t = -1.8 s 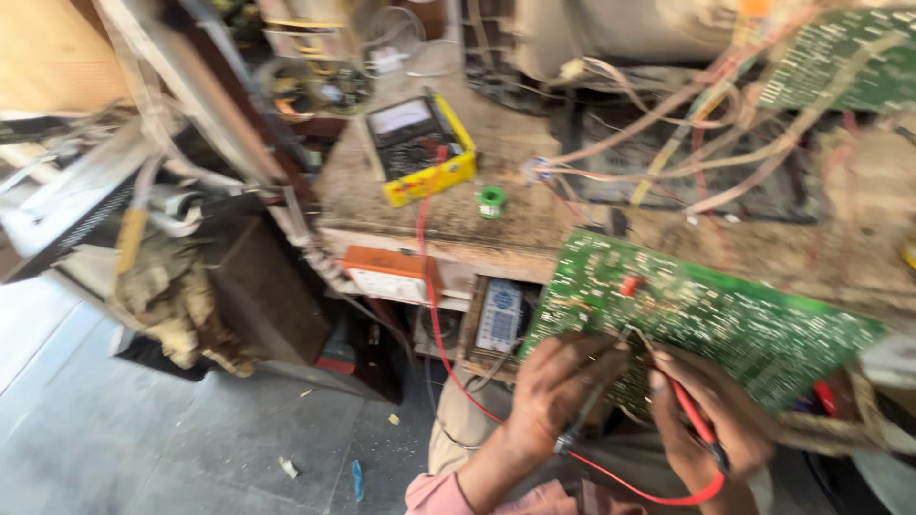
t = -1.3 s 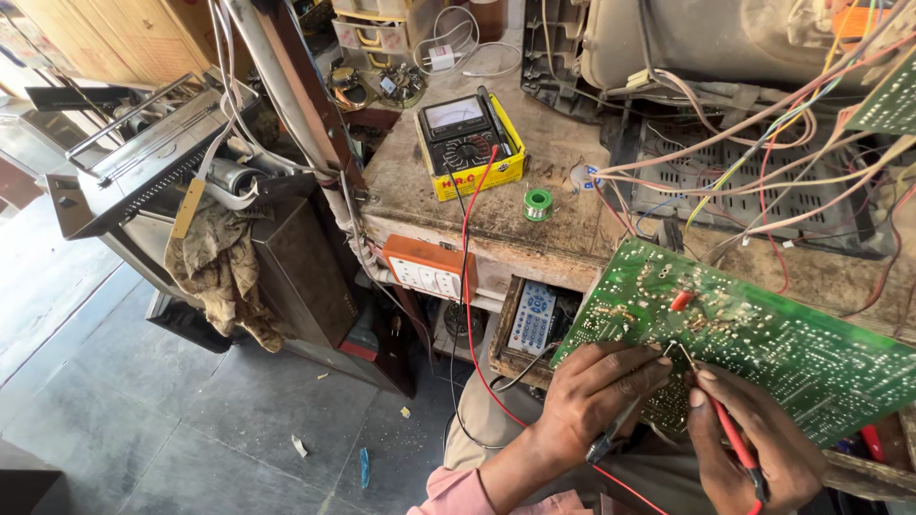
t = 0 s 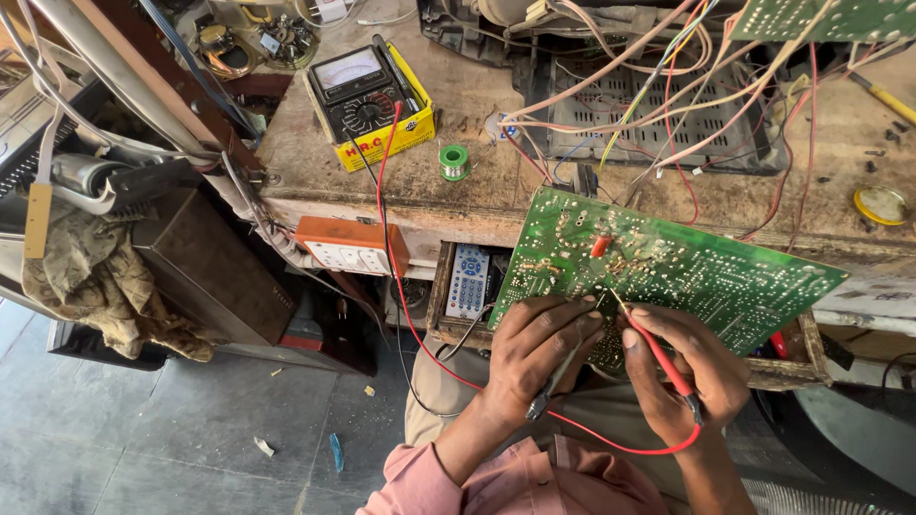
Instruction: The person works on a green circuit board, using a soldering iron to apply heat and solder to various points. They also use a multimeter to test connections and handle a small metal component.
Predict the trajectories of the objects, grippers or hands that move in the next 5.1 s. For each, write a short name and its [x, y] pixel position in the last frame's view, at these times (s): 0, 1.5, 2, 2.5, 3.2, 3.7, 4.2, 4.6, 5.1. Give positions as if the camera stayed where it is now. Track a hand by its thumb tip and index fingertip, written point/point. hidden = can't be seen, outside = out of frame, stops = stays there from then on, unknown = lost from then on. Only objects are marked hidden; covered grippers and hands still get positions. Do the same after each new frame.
red multimeter probe: [664, 359] [657, 349] [664, 355] [657, 353] [662, 352] [658, 346] stops
gray-black multimeter probe: [555, 375] [554, 376] [554, 373] [563, 373] [560, 374] [561, 371] [559, 371] [560, 371] [547, 351]
left hand: [596, 335]/[596, 317] [591, 341]/[594, 315] [589, 335]/[590, 315] [585, 331]/[591, 310] [592, 330]/[594, 313] [591, 331]/[594, 311] [586, 334]/[590, 308] [587, 337]/[592, 309] [580, 314]/[576, 297]
right hand: [632, 329]/[642, 312] [624, 317]/[625, 297] [625, 321]/[630, 304] [627, 322]/[627, 304] [629, 319]/[632, 301] [624, 316]/[627, 299] stops

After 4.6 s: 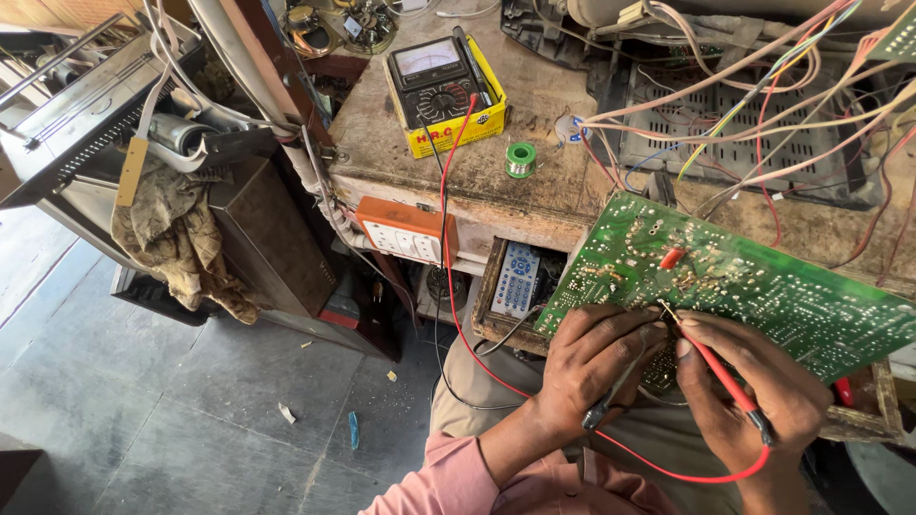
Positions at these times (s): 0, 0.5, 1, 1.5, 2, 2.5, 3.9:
red multimeter probe: [721, 373] [729, 373] [719, 355] [717, 349] [708, 343] stops
gray-black multimeter probe: [615, 386] [605, 364] [598, 353] [601, 347] [600, 343] [596, 344] [594, 348]
left hand: [647, 355]/[659, 327] [643, 330]/[644, 313] [645, 323]/[640, 301] [649, 317]/[641, 292] [642, 309]/[638, 286] [646, 316]/[640, 291] [643, 318]/[638, 294]
right hand: [686, 337]/[691, 318] [691, 337]/[700, 317] [687, 320]/[698, 303] [685, 315]/[694, 296] [676, 309]/[687, 289] stops

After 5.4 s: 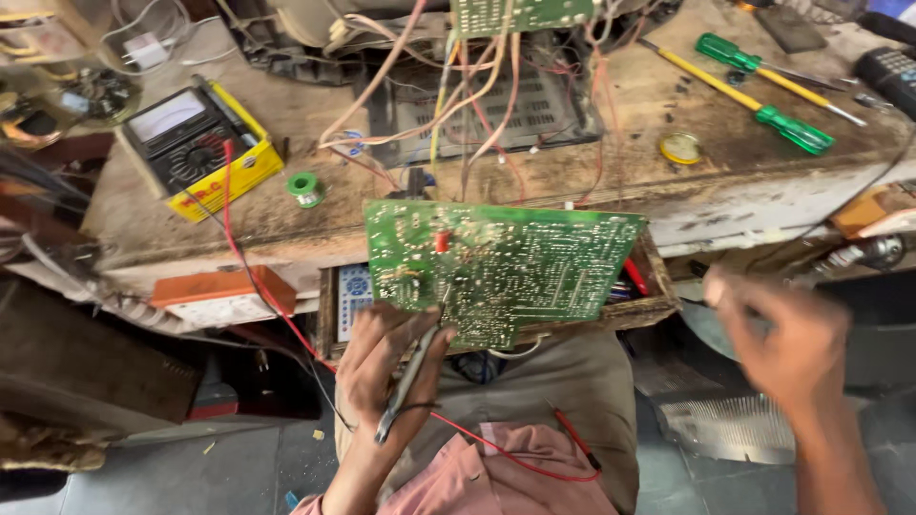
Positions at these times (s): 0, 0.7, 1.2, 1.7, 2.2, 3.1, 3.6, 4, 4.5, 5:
gray-black multimeter probe: [408, 376] [494, 389] [540, 374] [530, 372] [516, 383] [436, 315] [439, 314] [421, 332] [375, 305] [346, 322]
small round yellow flux tin: [680, 147] [720, 150] [629, 308] [614, 305] [616, 298] [622, 298] [620, 298] [627, 297] [628, 293] [757, 156]
left hand: [450, 332]/[432, 311] [546, 353]/[536, 324] [575, 346]/[576, 311] [568, 344]/[563, 314] [561, 350]/[550, 321] [450, 324]/[441, 295] [453, 319]/[444, 300] [442, 294]/[417, 298] [415, 265]/[409, 294] [398, 301]/[379, 280]
right hand: [711, 293]/[714, 277] [693, 168]/[749, 114] [612, 334]/[689, 257] [598, 330]/[663, 256] [602, 323]/[664, 253] [610, 323]/[654, 259] [604, 321]/[634, 262] [608, 323]/[633, 260] [608, 317]/[631, 261] [735, 177]/[777, 137]

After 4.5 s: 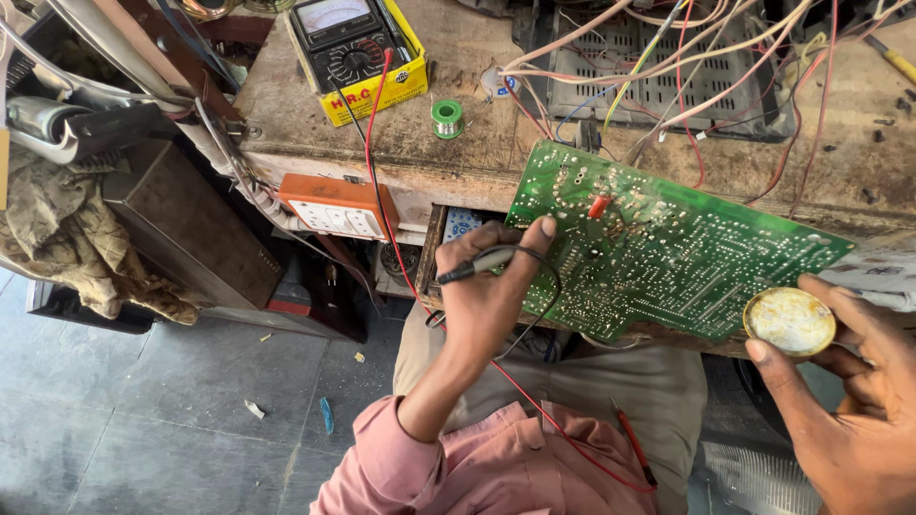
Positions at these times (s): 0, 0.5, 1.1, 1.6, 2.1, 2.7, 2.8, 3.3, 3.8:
gray-black multimeter probe: [494, 259] [469, 268] [496, 220] [529, 216] [530, 205] [602, 323] [598, 319] [590, 311] [591, 309]
small round yellow flux tin: [790, 322] outside outside stops
soldering iron: hidden hidden hidden hidden hidden [913, 320] [910, 312] outside [905, 222]
left hand: [551, 227]/[531, 256] [527, 261]/[511, 234] [538, 246]/[542, 209] [555, 240]/[552, 209] [568, 231]/[560, 205] [596, 313]/[578, 240] [594, 309]/[569, 235] [570, 300]/[546, 231] [570, 299]/[540, 229]
right hand: [758, 341]/[811, 287] outside unknown

